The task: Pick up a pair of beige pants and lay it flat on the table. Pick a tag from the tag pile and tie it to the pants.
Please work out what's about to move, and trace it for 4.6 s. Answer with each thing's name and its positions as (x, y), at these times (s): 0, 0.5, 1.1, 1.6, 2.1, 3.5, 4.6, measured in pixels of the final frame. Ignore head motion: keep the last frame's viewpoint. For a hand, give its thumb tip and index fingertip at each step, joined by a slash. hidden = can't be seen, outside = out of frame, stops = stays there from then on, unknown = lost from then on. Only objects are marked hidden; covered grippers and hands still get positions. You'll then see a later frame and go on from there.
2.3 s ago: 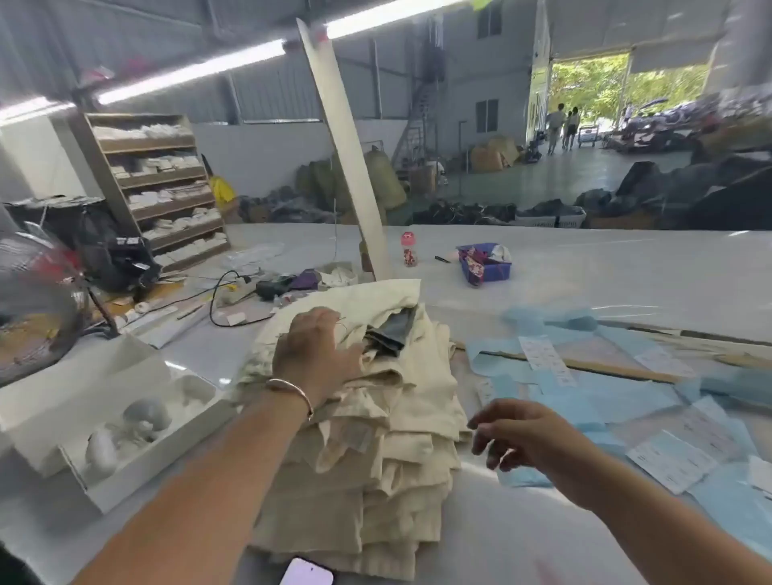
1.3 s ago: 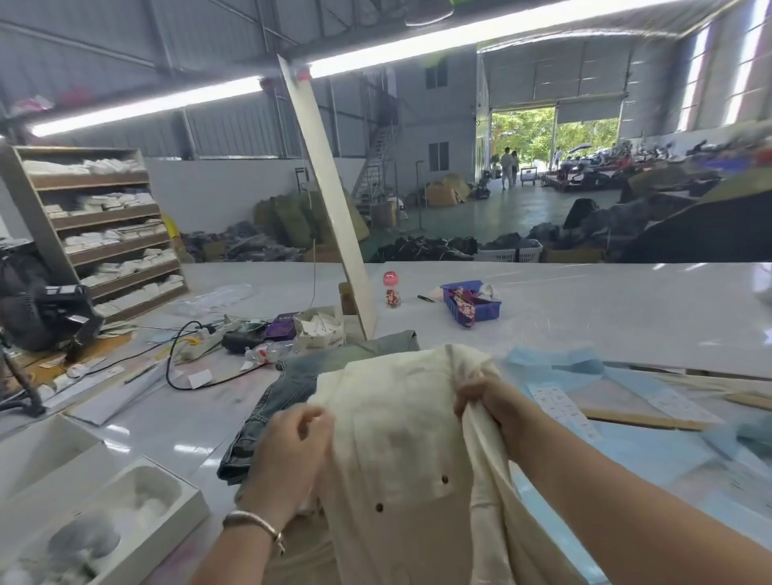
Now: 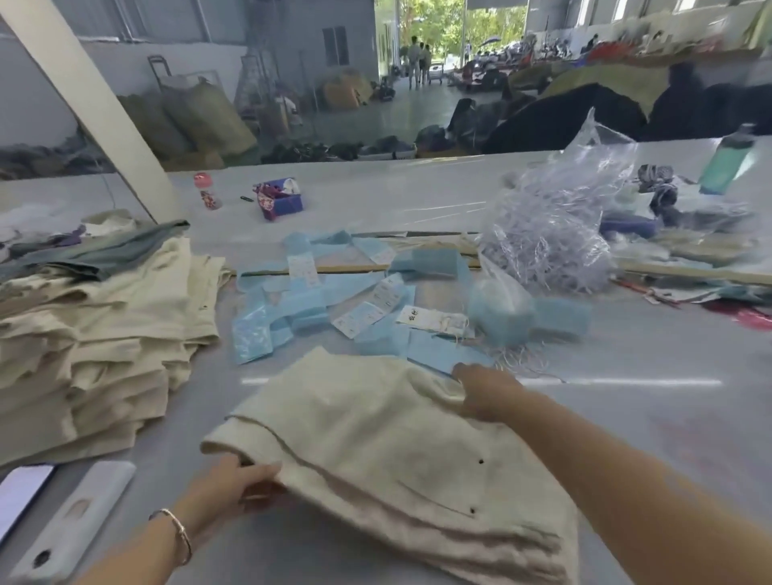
beige pants: (392, 452) (391, 448) (383, 455) (365, 483) (360, 484) (401, 473) (399, 484)
left hand: (279, 470)/(279, 460) (85, 486)/(75, 507) (309, 423)/(272, 408) (263, 479)/(249, 454) (374, 482)/(381, 482) (539, 493)/(525, 472) (474, 477)/(500, 470)
right hand: (451, 396)/(458, 377) (407, 528)/(432, 480) (426, 500)/(441, 501) (500, 498)/(541, 471) (520, 467)/(518, 472) (547, 507)/(529, 473) (528, 503)/(540, 500)

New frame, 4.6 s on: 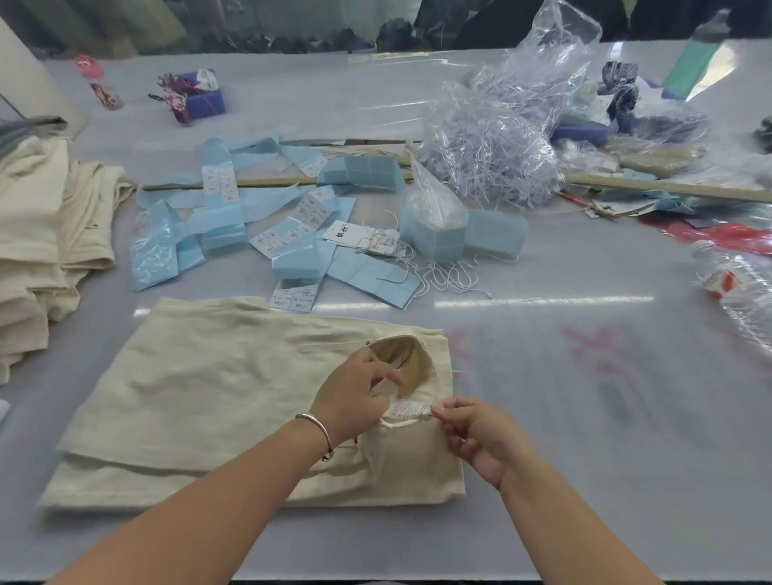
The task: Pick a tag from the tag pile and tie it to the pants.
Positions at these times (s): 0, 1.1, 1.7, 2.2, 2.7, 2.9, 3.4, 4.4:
beige pants: (265, 408) (189, 339) (109, 245) stops
blue label backing strip: (220, 195) (220, 195) (216, 194) (198, 223) (221, 230) (218, 222) (179, 176) (185, 191)
small white size sticker: hidden hidden hidden hidden hidden hidden (128, 126) (137, 220)
left hand: (378, 394)/(404, 386) (176, 312)/(185, 316) (215, 228)/(219, 231) (186, 230)/(183, 246) (228, 238)/(192, 209) (213, 221)/(206, 214) (142, 144)/(133, 119) (136, 208)/(132, 197)
right hand: (426, 415)/(436, 412) (216, 295)/(215, 302) (208, 273)/(200, 273) (226, 280)/(234, 271) (224, 281)/(219, 267) (230, 279)/(223, 266) (217, 216)/(210, 215) (147, 193)/(142, 200)

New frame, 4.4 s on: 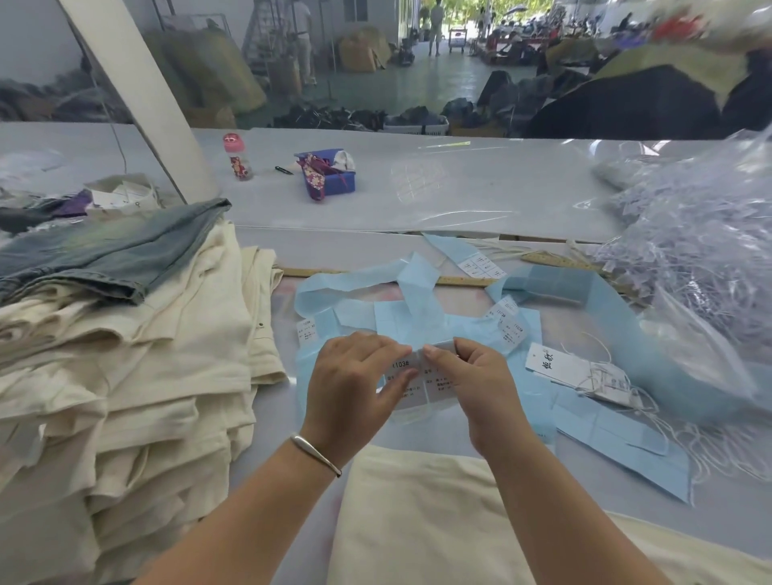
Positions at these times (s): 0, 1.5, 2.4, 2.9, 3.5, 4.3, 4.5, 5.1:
blue label backing strip: (425, 326) (414, 357) stops
small white size sticker: (410, 384) (447, 435) (550, 433) (554, 437) (551, 489) outside outside outside
white hang tag with calligraphy: (579, 373) (579, 373) (567, 365) (562, 368) (598, 362) outside outside outside
left hand: (410, 367)/(403, 350) (437, 404)/(441, 403) (535, 409)/(549, 389) (537, 409)/(548, 391) (613, 412)/(570, 403) outside outside outside
right hand: (424, 347)/(419, 357) (533, 418)/(526, 404) (545, 376)/(546, 348) (555, 364)/(555, 366) (619, 347)/(627, 359) outside outside outside

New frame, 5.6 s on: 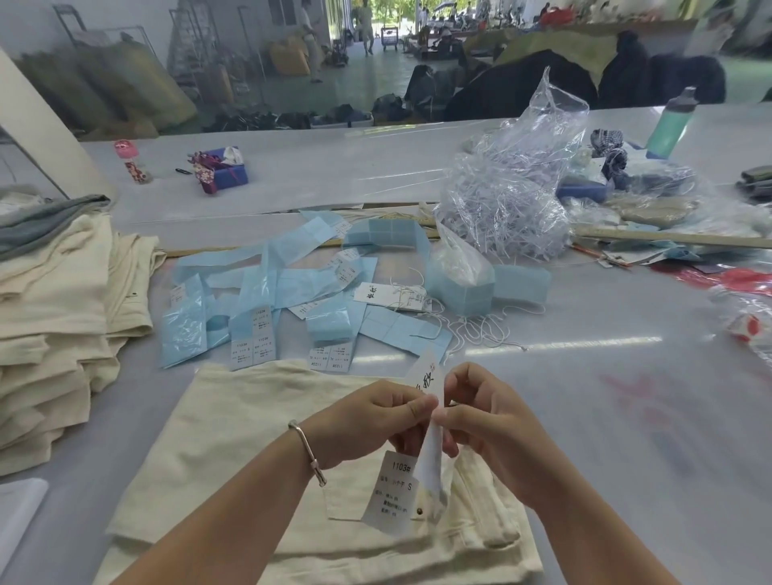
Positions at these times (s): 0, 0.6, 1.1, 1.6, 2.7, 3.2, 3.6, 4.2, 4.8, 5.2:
small white size sticker: (392, 492) (382, 444) (414, 410) (415, 476) (419, 449) (418, 400) (435, 384) (458, 364) (460, 397) (458, 397)
white hang tag with calligraphy: (429, 428) (451, 413) (442, 422) (459, 398) (465, 390) (455, 386) (449, 389) (459, 367) (463, 387) (457, 394)
left hand: (440, 399)/(434, 438) (404, 391)/(403, 401) (432, 381)/(429, 369) (487, 398)/(452, 418) (443, 370)/(442, 387) (423, 352)/(425, 355) (461, 399)/(453, 340) (486, 395)/(424, 276) (467, 429)/(472, 406) (472, 384)/(470, 378)
right hand: (430, 418)/(443, 397) (459, 444)/(453, 382) (447, 442)/(443, 369) (455, 425)/(467, 311) (486, 390)/(467, 320) (458, 440)/(457, 345) (454, 439)/(447, 344) (460, 420)/(477, 326) (463, 379)/(462, 341) (469, 336)/(464, 326)

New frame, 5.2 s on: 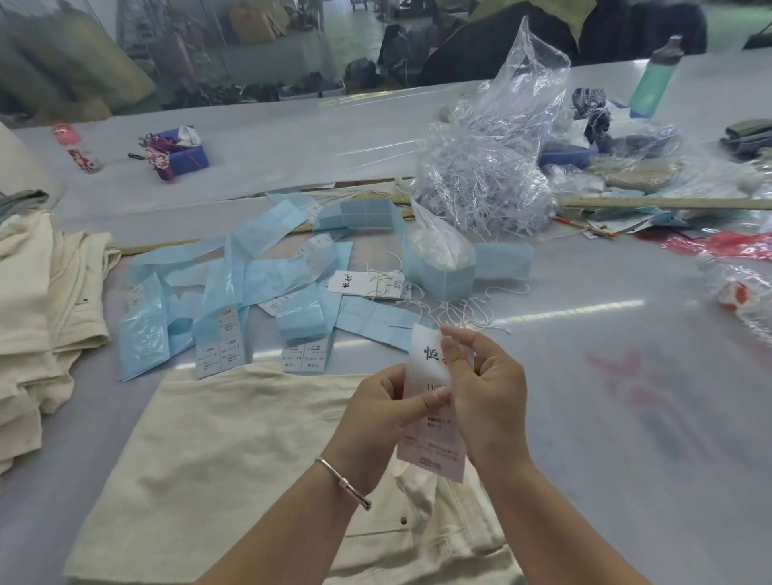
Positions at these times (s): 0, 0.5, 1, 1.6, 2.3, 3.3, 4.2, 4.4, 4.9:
small white size sticker: (435, 406) (399, 377) (394, 374) (406, 380) (406, 439) (410, 512) (389, 536) (378, 537) (386, 500)
white hang tag with calligraphy: (434, 404) (402, 371) (397, 366) (408, 373) (409, 430) (412, 505) (389, 535) (377, 536) (384, 502)
thin white tag string: hidden (489, 327) (464, 332) (434, 362) hidden hidden (415, 433) (410, 437) (388, 436)
left hand: (450, 393)/(448, 384) (411, 342)/(414, 358) (410, 342)/(409, 353) (417, 343)/(434, 358) (422, 392)/(432, 387) (428, 459)/(435, 448) (413, 470)/(426, 435) (408, 476)/(418, 443) (387, 421)/(391, 441)
right hand: (445, 337)/(440, 326) (504, 328)/(512, 317) (477, 348)/(478, 353) (431, 368)/(448, 362) (421, 387)/(395, 385) (420, 423)/(404, 421) (417, 434)/(423, 454) (413, 431)/(418, 461) (390, 431)/(389, 465)

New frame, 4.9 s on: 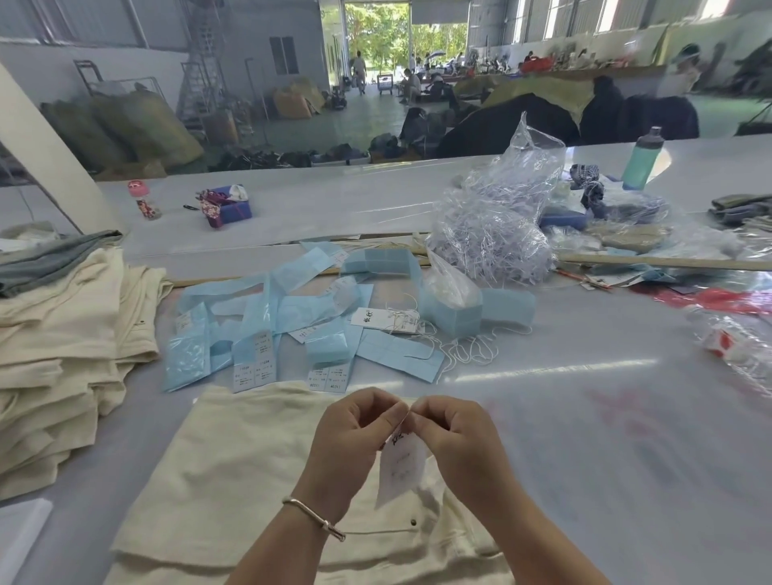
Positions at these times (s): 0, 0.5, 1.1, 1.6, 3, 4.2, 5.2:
white hang tag with calligraphy: (402, 461) (448, 464) (483, 434) hidden (553, 450) (553, 450) (512, 458)
thin white tag string: (405, 415) (437, 379) (511, 388) (471, 401) (478, 493) (473, 484) (473, 443)
left hand: (404, 407)/(408, 420) (433, 374)/(435, 382) (432, 406)/(417, 405) (482, 488)/(489, 493) (465, 506)/(463, 497) (471, 514)/(457, 520) (445, 469)/(445, 449)
right hand: (407, 414)/(406, 436) (432, 393)/(433, 357) (510, 371)/(509, 372) (460, 393)/(459, 393) (482, 508)/(473, 510) (478, 484)/(461, 478) (487, 430)/(481, 414)

